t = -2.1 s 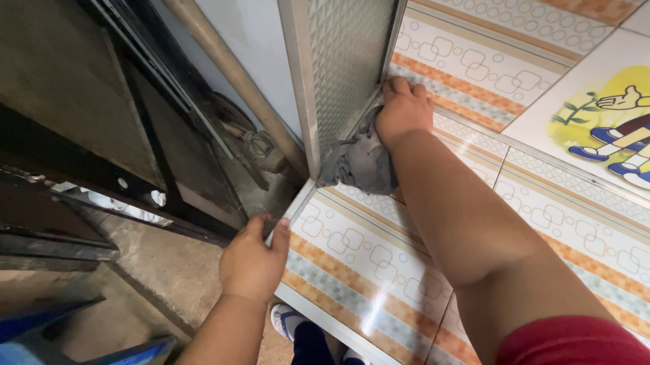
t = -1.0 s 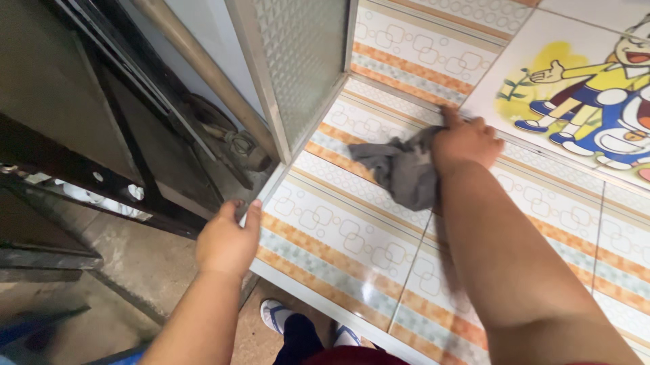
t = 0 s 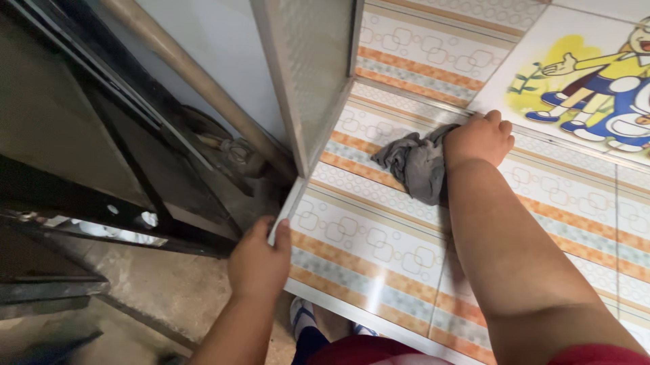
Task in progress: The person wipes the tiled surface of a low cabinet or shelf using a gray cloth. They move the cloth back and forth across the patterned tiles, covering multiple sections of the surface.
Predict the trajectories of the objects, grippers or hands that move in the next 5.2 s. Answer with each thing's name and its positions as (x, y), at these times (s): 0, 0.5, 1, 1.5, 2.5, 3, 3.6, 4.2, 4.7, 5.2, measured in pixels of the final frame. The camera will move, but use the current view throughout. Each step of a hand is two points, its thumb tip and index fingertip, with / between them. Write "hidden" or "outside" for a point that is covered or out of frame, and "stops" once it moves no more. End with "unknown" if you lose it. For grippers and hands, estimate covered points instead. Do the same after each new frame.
gray cloth: (419, 165) (351, 145) (334, 139) (374, 150) (487, 168) (334, 184) (519, 208) (343, 192) (333, 140) (327, 170)
left hand: (284, 220)/(270, 217) (281, 220)/(270, 219) (283, 220)/(272, 218) (282, 219)/(267, 216) (281, 218)/(266, 217) (280, 221)/(262, 211) (294, 215)/(273, 191) (304, 202)/(279, 187) stops
right hand: (465, 130)/(471, 124) (383, 99)/(393, 86) (348, 88)/(348, 80) (402, 103)/(398, 89) (543, 148)/(555, 151) (356, 133)/(360, 116) (570, 174)/(592, 167) (338, 160)/(342, 129) (332, 103)/(336, 78) (325, 134)/(324, 110)

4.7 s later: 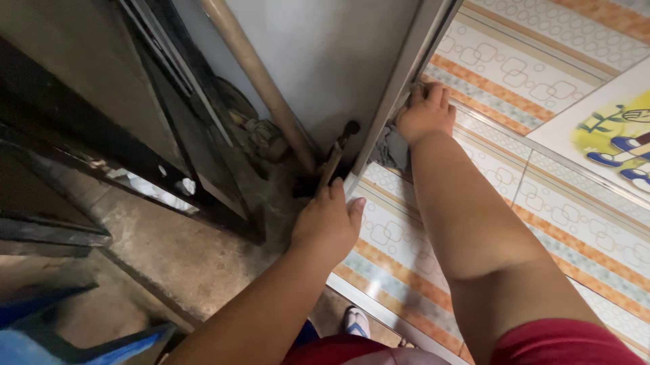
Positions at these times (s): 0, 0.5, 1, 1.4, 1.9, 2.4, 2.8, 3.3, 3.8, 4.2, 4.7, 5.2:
gray cloth: (393, 145) (384, 175) (402, 137) (378, 189) (384, 162) (450, 99) outside (456, 46) (432, 102) outside outside (419, 69)
right hand: (404, 108)/(413, 83) (394, 138)/(397, 113) (409, 97)/(415, 79) (390, 156)/(381, 135) (390, 117)/(392, 103) (485, 77)/(476, 62) outside (415, 64)/(445, 19) (407, 116)/(418, 98) outside outside (441, 30)/outside

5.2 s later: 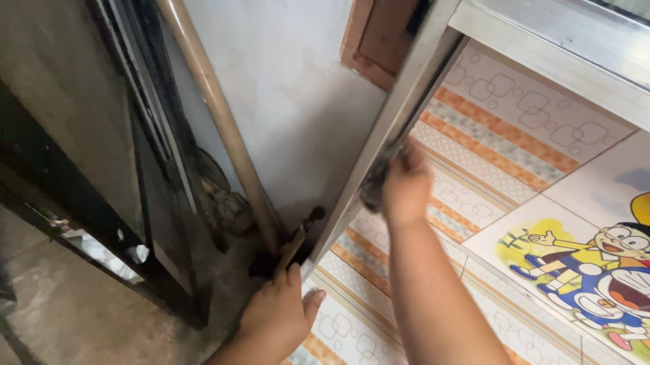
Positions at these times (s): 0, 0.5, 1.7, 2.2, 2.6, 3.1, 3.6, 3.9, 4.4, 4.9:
gray cloth: (377, 177) (362, 197) (384, 143) (381, 154) (380, 156) (367, 183) (407, 222) (511, 301) (546, 320) (550, 328)
right hand: (394, 153)/(406, 133) (384, 163)/(385, 155) (396, 132)/(397, 113) (395, 133)/(397, 118) (396, 132)/(398, 119) (388, 156)/(392, 147) (405, 228)/(416, 213) (520, 305)/(528, 293) (476, 278)/(487, 282) (547, 329)/(557, 324)

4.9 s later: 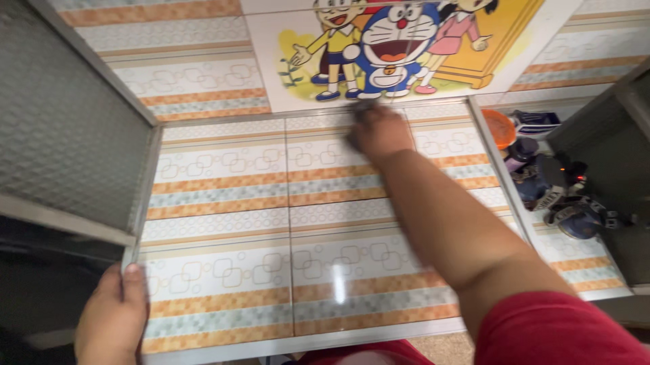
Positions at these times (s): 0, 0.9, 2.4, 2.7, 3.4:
gray cloth: (361, 122) (452, 122) (457, 121) (449, 121) (463, 170)
left hand: (133, 266)/(119, 264) (143, 260)/(125, 263) (149, 255)/(127, 264) (143, 260)/(121, 267) (134, 257)/(119, 268)
right hand: (356, 125)/(365, 114) (450, 121)/(464, 115) (453, 126)/(472, 110) (447, 124)/(459, 120) (458, 179)/(475, 164)

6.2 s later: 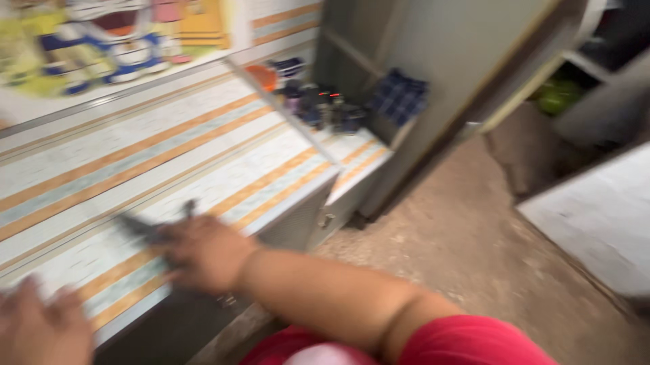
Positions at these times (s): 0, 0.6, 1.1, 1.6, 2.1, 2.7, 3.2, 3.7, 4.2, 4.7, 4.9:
gray cloth: (154, 235) (184, 247) (270, 150) (181, 269) (223, 115) (188, 128) (161, 125) (137, 143) (196, 113) (110, 149) (154, 134)
left hand: (68, 296)/(29, 291) (74, 312)/(35, 304) (70, 322)/(17, 320) (61, 331)/(15, 327) (66, 331)/(18, 333) (65, 339)/(21, 340) (71, 333)/(18, 340) (69, 338)/(18, 342) (69, 336)/(13, 344) (75, 336)/(20, 341) (74, 334)/(21, 338)
right hand: (177, 275)/(164, 239) (177, 281)/(168, 244) (260, 160)/(260, 139) (215, 293)/(179, 271) (212, 121)/(225, 114) (188, 129)/(193, 118) (149, 129)/(165, 118) (137, 146)/(143, 128) (182, 119)/(202, 108) (102, 158)/(110, 139) (153, 136)/(156, 119)

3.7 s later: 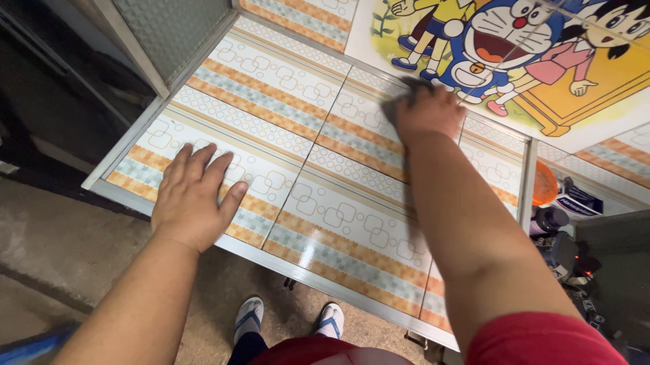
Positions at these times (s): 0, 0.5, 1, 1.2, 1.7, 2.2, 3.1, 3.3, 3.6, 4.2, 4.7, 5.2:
gray cloth: (406, 99) (471, 122) (389, 88) (425, 107) (480, 128) (490, 140) (489, 279) (466, 286) (321, 237) (176, 107) (264, 184) (483, 305)
left hand: (243, 187)/(226, 155) (245, 186)/(224, 153) (247, 190)/(228, 155) (248, 189)/(229, 155) (248, 188)/(228, 155) (247, 181)/(230, 150) (241, 171)/(227, 141) (244, 176)/(226, 143) (193, 206)/(172, 166) (72, 264)/(52, 237) (140, 238)/(125, 197) (308, 243)/(310, 214)
right hand: (405, 103)/(422, 93) (456, 117)/(479, 123) (379, 90)/(397, 80) (424, 109)/(440, 97) (463, 117)/(488, 124) (485, 142)/(502, 136) (480, 293)/(502, 269) (444, 302)/(469, 274) (307, 261)/(329, 223) (126, 156)/(140, 118) (254, 211)/(258, 179) (503, 303)/(511, 291)

